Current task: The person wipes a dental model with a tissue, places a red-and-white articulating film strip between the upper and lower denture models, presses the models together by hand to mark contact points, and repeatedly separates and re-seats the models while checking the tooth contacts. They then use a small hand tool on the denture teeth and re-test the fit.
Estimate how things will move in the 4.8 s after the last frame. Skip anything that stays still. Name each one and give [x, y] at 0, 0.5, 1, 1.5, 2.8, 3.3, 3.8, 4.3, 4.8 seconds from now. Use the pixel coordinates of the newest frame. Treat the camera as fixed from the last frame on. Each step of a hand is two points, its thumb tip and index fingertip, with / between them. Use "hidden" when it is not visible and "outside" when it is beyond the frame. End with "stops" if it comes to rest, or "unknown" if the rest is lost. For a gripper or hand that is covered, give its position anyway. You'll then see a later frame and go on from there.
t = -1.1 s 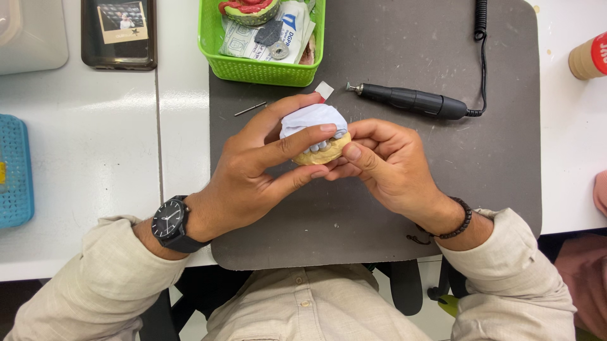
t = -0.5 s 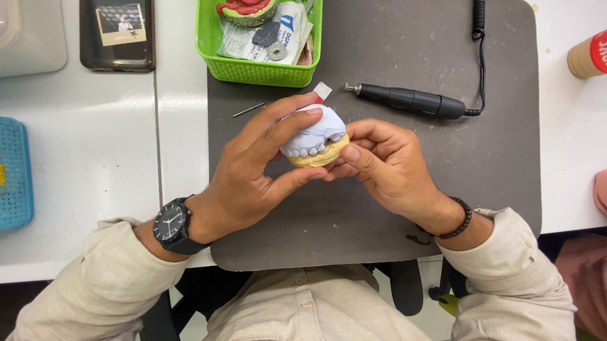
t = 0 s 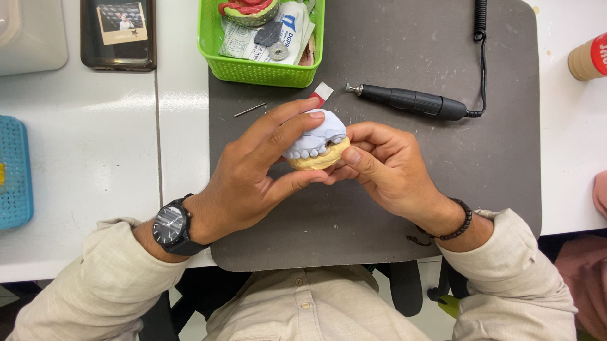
pale blue upper dental model: [316, 134] [316, 138] [316, 143] [317, 149] [319, 161] [314, 147] [309, 127] [304, 119] [316, 127]
yellow lower dental model: [320, 159] [318, 163] [316, 166] [319, 171] [321, 183] [316, 168] [311, 150] [306, 140] [317, 146]
left hand: [322, 184]/[318, 118] [324, 187]/[316, 116] [322, 190]/[316, 122] [322, 194]/[321, 126] [323, 204]/[323, 138] [319, 188]/[318, 126] [317, 167]/[306, 113] [307, 152]/[302, 101] [313, 164]/[319, 111]
right hand: [354, 149]/[334, 136] [352, 152]/[332, 143] [351, 158]/[333, 155] [341, 173]/[346, 141] [339, 198]/[342, 148] [332, 181]/[333, 129] [310, 167]/[309, 97] [312, 147]/[311, 95] [328, 160]/[322, 111]

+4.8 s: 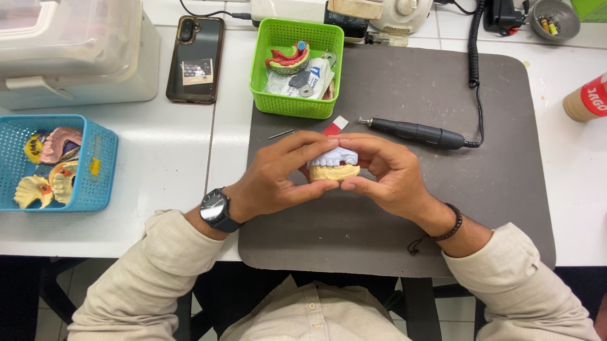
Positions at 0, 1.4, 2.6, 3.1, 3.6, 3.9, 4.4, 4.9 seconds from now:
pale blue upper dental model: [334, 156] [330, 148] [328, 180] [334, 155] [333, 149] [323, 159] [321, 163] [321, 165]
yellow lower dental model: [335, 172] [332, 166] [310, 167] [310, 157] [330, 170] [319, 174] [310, 175] [308, 176]
left hand: [331, 188]/[337, 141] [318, 172]/[322, 130] [309, 145]/[330, 162] [301, 153]/[329, 139] [328, 185]/[330, 135] [329, 183]/[327, 140] [327, 175]/[326, 138] [325, 174]/[325, 138]
right hand: [344, 186]/[340, 143] [335, 178]/[347, 136] [323, 198]/[338, 149] [345, 172]/[360, 130] [336, 178]/[344, 132] [335, 186]/[333, 151] [334, 183]/[331, 157] [333, 184]/[332, 159]

